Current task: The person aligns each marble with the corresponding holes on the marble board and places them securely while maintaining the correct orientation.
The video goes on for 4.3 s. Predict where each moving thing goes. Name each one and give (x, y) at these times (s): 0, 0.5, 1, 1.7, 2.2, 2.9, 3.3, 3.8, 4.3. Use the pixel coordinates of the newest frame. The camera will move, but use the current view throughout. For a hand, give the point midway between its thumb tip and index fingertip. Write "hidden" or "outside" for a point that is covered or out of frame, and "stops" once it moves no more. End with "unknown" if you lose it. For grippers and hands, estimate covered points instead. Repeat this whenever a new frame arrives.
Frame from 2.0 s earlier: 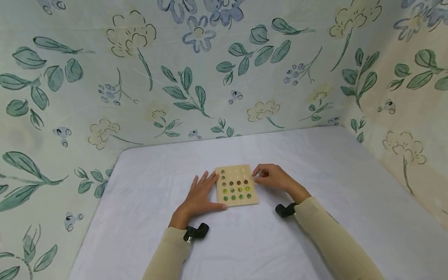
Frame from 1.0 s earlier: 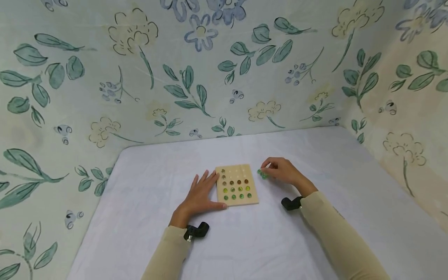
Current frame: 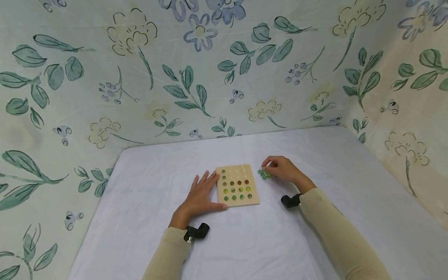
green glass marble: hidden hidden (260, 171) (259, 170) (253, 169) (240, 170) (234, 172) (231, 174) (230, 176)
right hand: (267, 169) (264, 171) (263, 172) (262, 171) (257, 169) (243, 170) (238, 172) (235, 174) (234, 176)

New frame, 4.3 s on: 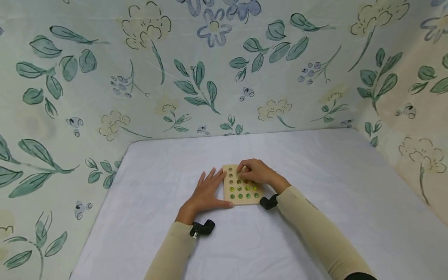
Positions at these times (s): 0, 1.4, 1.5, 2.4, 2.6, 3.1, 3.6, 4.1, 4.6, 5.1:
right hand: (242, 175) (243, 172) (244, 171) (259, 168) (262, 169) (268, 172) (274, 172) (275, 173) stops

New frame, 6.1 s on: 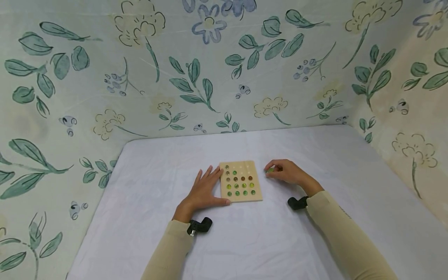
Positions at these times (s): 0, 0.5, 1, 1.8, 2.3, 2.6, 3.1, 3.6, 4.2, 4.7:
green glass marble: hidden hidden (268, 175) (268, 175) (268, 174) (268, 173) (264, 171) (259, 169) (251, 169) (245, 170)
right hand: (270, 174) (271, 174) (273, 177) (272, 178) (273, 178) (272, 176) (267, 173) (262, 171) (254, 169) (249, 170)

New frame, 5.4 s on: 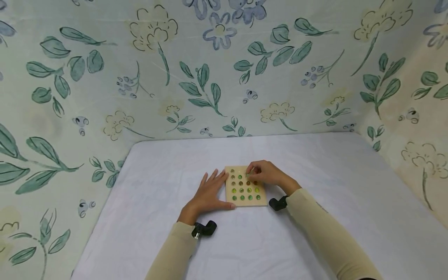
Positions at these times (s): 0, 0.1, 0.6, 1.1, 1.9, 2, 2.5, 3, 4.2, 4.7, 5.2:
right hand: (251, 177) (251, 177) (251, 177) (251, 177) (253, 173) (254, 172) (258, 172) (267, 170) (278, 176) (278, 178) (278, 180)

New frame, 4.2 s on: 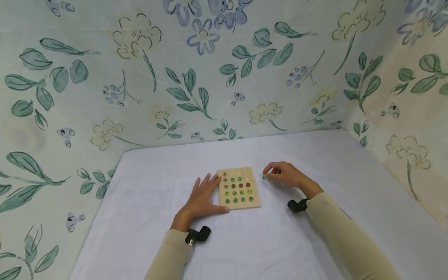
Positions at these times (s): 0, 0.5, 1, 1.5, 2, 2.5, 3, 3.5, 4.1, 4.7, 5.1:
green glass marble: (265, 177) (265, 177) (265, 177) (265, 180) (264, 179) (265, 175) (257, 173) (251, 174) (248, 175) stops
right hand: (268, 175) (269, 178) (269, 180) (269, 182) (269, 181) (269, 176) (260, 174) (255, 175) (251, 177) stops

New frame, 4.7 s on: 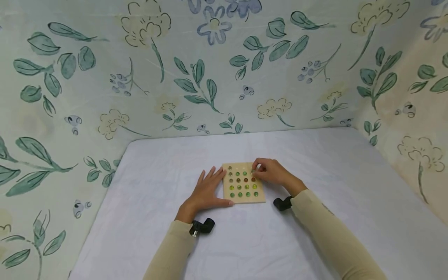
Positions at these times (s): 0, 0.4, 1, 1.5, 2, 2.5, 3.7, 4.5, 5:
right hand: (257, 173) (256, 174) (256, 174) (256, 174) (257, 174) (260, 171) (275, 172) (278, 175) (279, 177)

